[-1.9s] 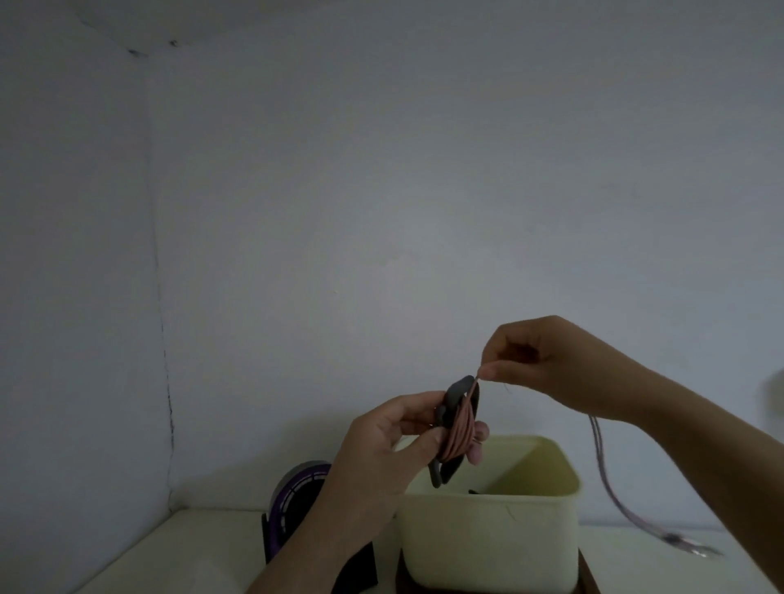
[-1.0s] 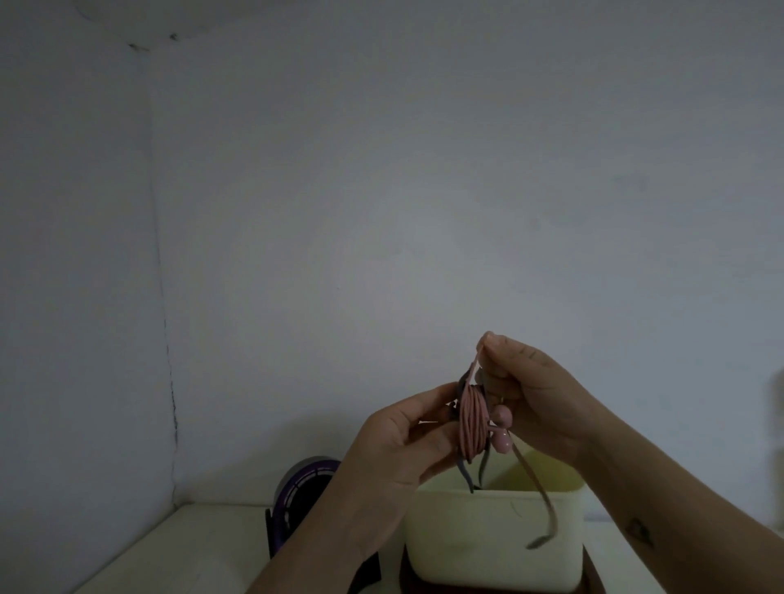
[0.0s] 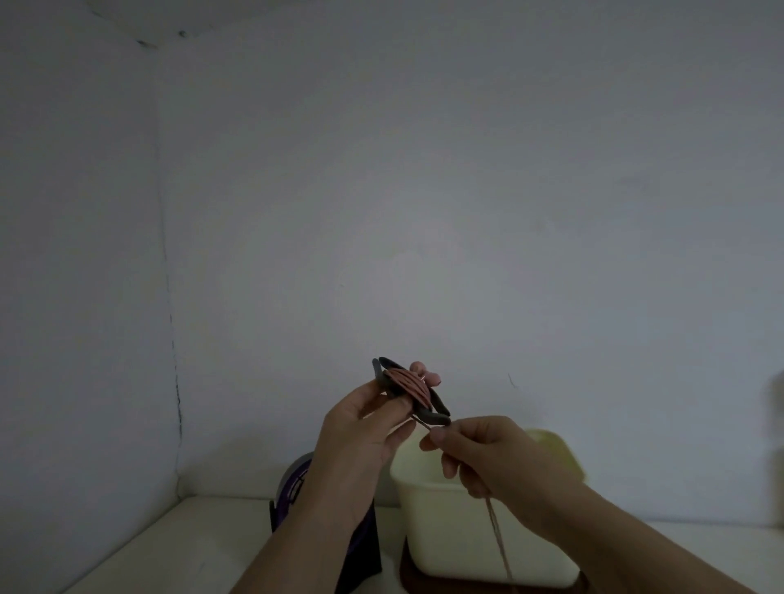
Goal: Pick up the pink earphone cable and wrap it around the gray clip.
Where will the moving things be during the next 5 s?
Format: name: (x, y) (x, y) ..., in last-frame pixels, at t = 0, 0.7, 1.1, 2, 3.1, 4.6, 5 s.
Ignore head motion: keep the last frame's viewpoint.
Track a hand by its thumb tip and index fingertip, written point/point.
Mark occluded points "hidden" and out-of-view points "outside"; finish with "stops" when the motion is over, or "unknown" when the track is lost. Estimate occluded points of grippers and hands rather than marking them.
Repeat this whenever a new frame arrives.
pink earphone cable: (410, 387) (431, 400) (442, 404) (453, 450) (437, 419) (425, 444) (418, 452)
gray clip: (409, 392) (420, 404) (431, 396) (445, 461) (438, 418) (425, 451) (434, 457)
left hand: (414, 393)/(427, 370) (437, 406)/(433, 388) (441, 420)/(441, 376) (448, 469)/(472, 420) (437, 441)/(439, 378) (425, 452)/(435, 414) (438, 495)/(449, 423)
right hand: (430, 428)/(419, 452) (438, 417)/(439, 425) (454, 397)/(454, 419) (451, 421)/(455, 430) (441, 421)/(435, 425) (435, 461)/(445, 474) (443, 458)/(444, 468)

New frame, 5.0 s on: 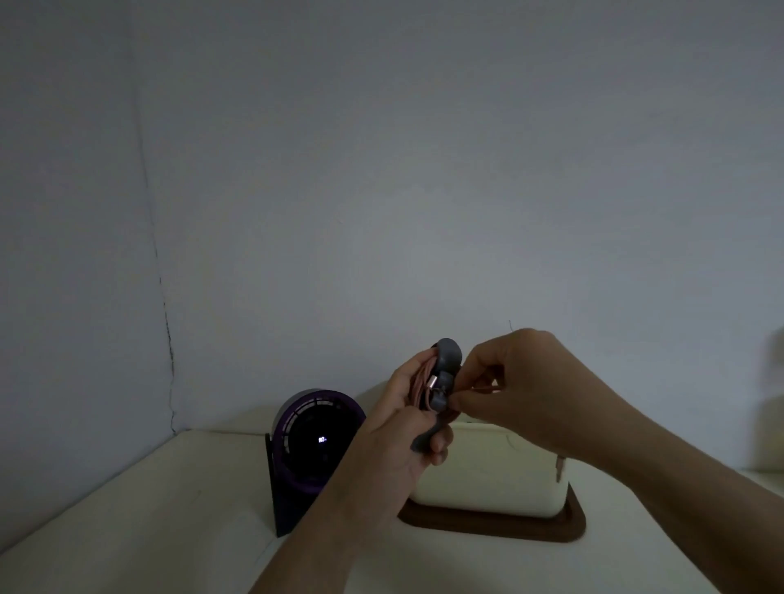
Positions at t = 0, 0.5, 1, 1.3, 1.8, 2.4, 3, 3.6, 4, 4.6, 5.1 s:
pink earphone cable: (424, 383) (424, 382) (433, 391) (444, 395) (450, 407) (432, 383) (439, 383) (452, 407) (459, 415) (432, 401) (441, 392)
gray clip: (440, 389) (442, 385) (451, 389) (460, 397) (454, 408) (423, 385) (430, 389) (458, 415) (448, 420) (429, 394) (450, 379)
left hand: (444, 426)/(457, 357) (443, 424)/(460, 355) (444, 428)/(465, 365) (453, 421)/(475, 354) (443, 394)/(470, 342) (428, 377)/(435, 342) (427, 391)/(438, 356) (468, 431)/(477, 372) (465, 424)/(481, 395) (450, 433)/(432, 347) (439, 396)/(442, 361)
right hand: (450, 390)/(452, 398) (451, 387)/(454, 397) (457, 393)/(473, 395) (467, 375)/(469, 376) (449, 374)/(438, 379) (449, 412)/(419, 423) (458, 397)/(443, 400) (460, 373)/(454, 370) (436, 380)/(431, 382) (442, 438)/(413, 367) (451, 375)/(456, 328)

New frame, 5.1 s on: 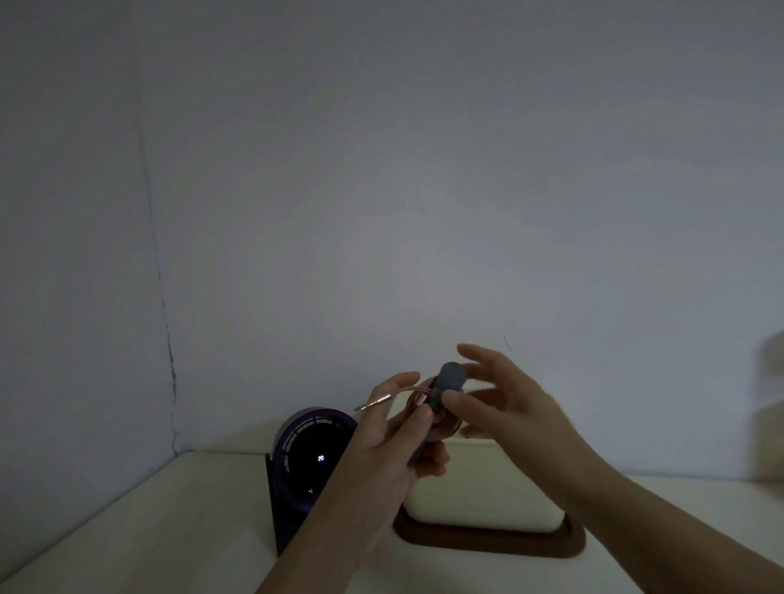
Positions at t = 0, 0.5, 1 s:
pink earphone cable: (432, 410) (460, 403) (487, 428)
gray clip: (441, 397) (460, 400) (484, 428)
left hand: (430, 414)/(433, 380) (399, 406)/(407, 408) (429, 460)/(425, 412)
right hand: (442, 393)/(446, 347) (464, 386)/(465, 364) (491, 405)/(499, 396)

